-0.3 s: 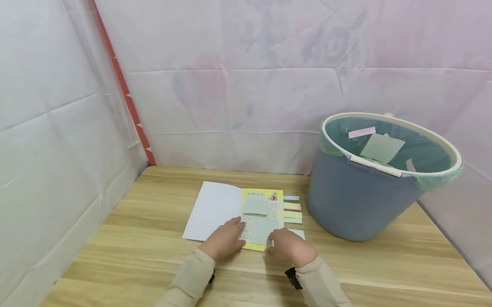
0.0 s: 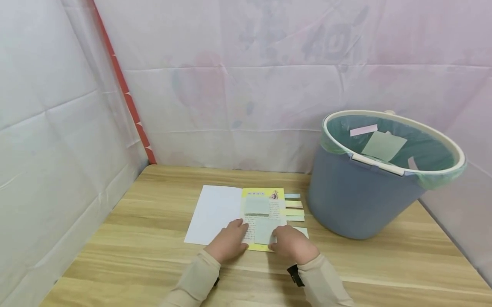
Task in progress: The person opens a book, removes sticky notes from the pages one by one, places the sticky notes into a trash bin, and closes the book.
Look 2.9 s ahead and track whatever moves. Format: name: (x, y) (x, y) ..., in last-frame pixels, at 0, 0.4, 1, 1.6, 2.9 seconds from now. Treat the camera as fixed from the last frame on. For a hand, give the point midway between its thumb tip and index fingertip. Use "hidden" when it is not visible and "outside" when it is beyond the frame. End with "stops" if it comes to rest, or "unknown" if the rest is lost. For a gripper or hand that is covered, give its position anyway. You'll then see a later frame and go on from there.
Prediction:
pale green square sticky note: (257, 206) (257, 206) (249, 208) (251, 197) (265, 186)
right hand: (280, 248) (279, 229) (264, 209) (267, 203) (286, 190)

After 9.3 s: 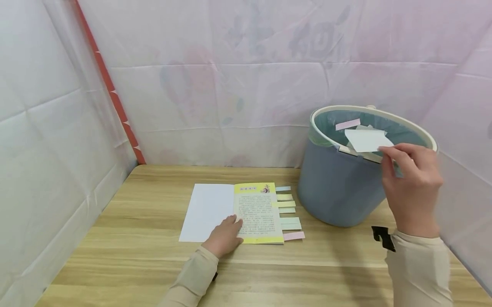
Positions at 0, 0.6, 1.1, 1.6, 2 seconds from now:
right hand: (401, 150) (396, 145) (396, 146) (390, 148) (352, 165)

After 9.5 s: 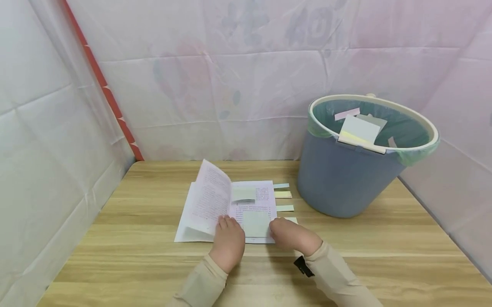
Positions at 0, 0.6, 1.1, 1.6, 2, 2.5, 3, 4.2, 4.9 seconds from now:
pale green square sticky note: (244, 195) (244, 195) (244, 193) (241, 187) (242, 186) (248, 184) (252, 181) (305, 126) (358, 125)
right hand: (282, 240) (284, 240) (266, 203) (257, 194) (262, 194) (267, 191) (271, 188) (332, 140) (390, 124)

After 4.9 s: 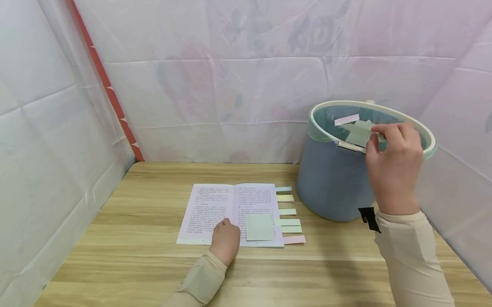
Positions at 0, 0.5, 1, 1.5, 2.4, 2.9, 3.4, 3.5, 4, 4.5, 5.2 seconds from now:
pale green square sticky note: (260, 227) (260, 227) (260, 227) (252, 229) (252, 224) (254, 219) (260, 214) (261, 214) (265, 210) (269, 207) (279, 185)
right hand: (389, 129) (371, 134) (290, 195) (261, 237) (263, 235) (272, 222) (279, 215) (280, 213) (285, 209) (289, 206) (299, 190)

